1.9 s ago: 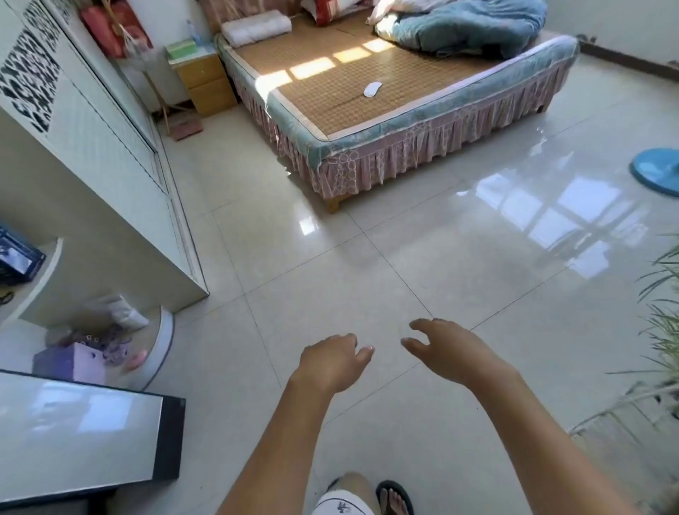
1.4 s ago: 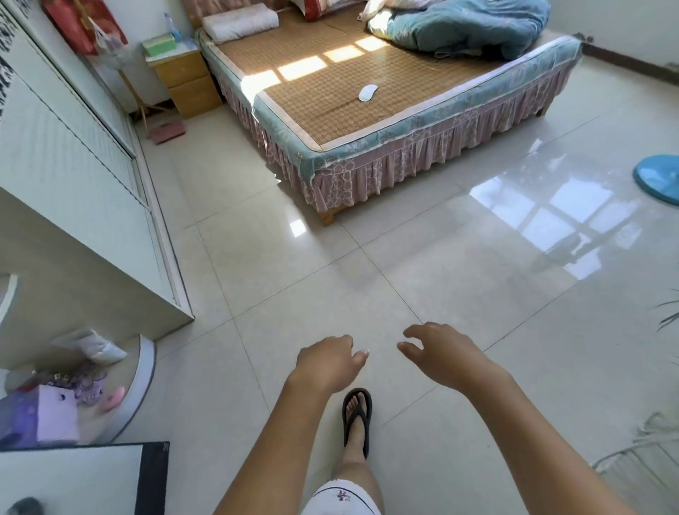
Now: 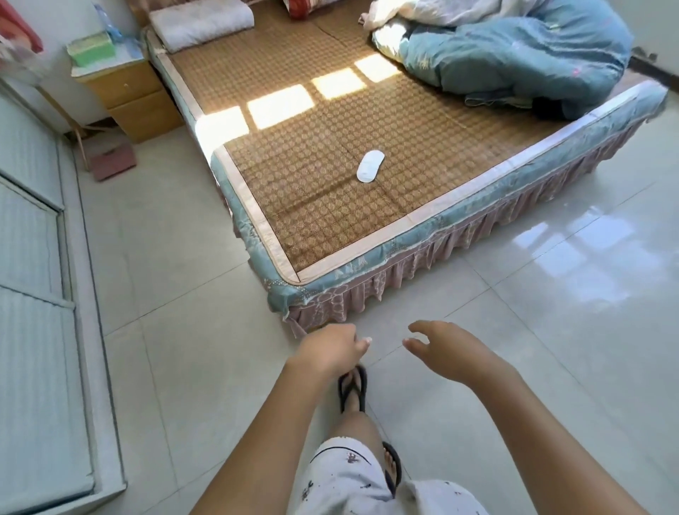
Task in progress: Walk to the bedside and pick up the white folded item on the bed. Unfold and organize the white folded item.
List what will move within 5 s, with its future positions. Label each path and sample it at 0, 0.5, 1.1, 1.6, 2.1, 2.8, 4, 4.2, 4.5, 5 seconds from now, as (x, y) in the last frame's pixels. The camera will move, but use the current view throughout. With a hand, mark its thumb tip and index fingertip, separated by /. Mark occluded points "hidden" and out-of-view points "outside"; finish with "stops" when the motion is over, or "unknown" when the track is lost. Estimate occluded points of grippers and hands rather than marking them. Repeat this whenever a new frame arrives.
white eye mask with floral pattern: (370, 166) (370, 166) (370, 166) (373, 161) (376, 161) (338, 140) (79, 210) (53, 175) (43, 146) (23, 107)
left hand: (369, 330)/(350, 346) (354, 189)/(344, 202) (375, 149)/(372, 158) (375, 167)/(356, 161) (369, 162)/(371, 161) (329, 141)/(330, 132) (63, 206)/(84, 206) (45, 170)/(58, 171) (34, 150)/(37, 144) (9, 105)/(10, 102)
right hand: (404, 329)/(407, 316) (385, 188)/(388, 190) (394, 140)/(392, 143) (391, 158)/(388, 159) (391, 145)/(390, 148) (348, 130)/(350, 128) (81, 203)/(86, 203) (61, 181)/(63, 182) (56, 137)/(57, 131) (23, 98)/(31, 100)

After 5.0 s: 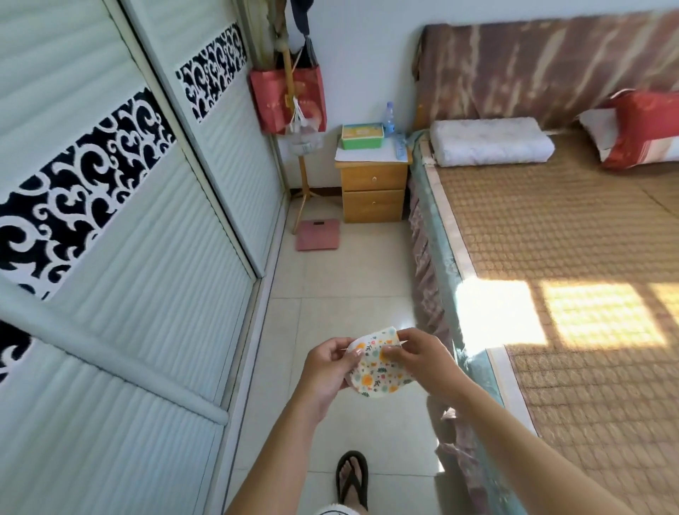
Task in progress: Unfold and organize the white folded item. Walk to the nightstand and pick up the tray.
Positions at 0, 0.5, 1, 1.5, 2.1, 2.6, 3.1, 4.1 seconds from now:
white eye mask with floral pattern: (378, 363) (373, 212) (385, 143) (359, 107) (362, 80) (362, 90) (354, 131) (352, 139)
left hand: (357, 345)/(359, 337) (373, 225)/(365, 215) (379, 153)/(370, 150) (355, 120)/(351, 119) (358, 95)/(358, 95) (357, 107)/(357, 107) (352, 146)/(352, 148) (351, 153)/(344, 156)
right hand: (380, 341)/(384, 337) (381, 216)/(386, 215) (403, 147)/(401, 153) (384, 120)/(384, 126) (385, 93)/(385, 99) (383, 111)/(384, 117) (383, 138)/(386, 143) (383, 135)/(380, 137)

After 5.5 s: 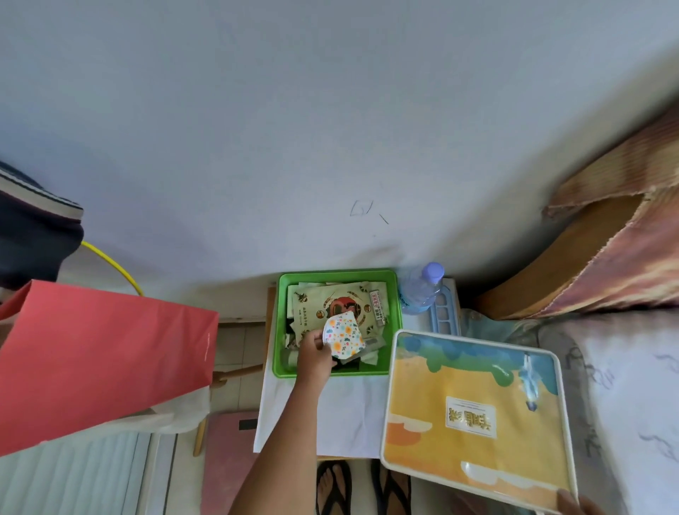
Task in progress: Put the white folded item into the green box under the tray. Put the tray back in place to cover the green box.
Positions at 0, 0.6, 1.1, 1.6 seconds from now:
yellow and blue illustrated tray lid: hidden (368, 374) (341, 333) (341, 323)
left hand: (326, 344)/(324, 333) (292, 400)/(281, 392) (271, 374)/(271, 371) (278, 360)/(271, 360)

